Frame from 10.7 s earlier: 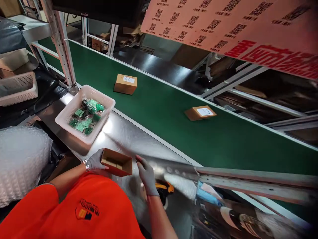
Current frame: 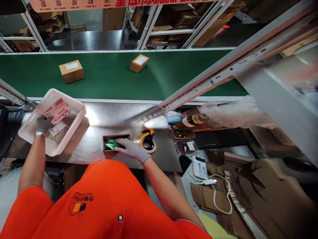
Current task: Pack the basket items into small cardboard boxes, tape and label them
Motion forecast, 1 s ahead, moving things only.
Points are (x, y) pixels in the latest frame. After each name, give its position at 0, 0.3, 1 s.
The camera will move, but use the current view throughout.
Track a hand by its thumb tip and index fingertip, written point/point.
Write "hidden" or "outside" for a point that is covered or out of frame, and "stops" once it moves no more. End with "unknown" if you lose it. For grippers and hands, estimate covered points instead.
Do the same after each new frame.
pink printed card: (56, 111) (104, 133) (116, 139)
left hand: (52, 117)/(51, 115) (90, 133)/(92, 135) (107, 142)/(109, 143)
right hand: (115, 149)/(115, 143) (126, 137)/(123, 126) (127, 141)/(119, 140)

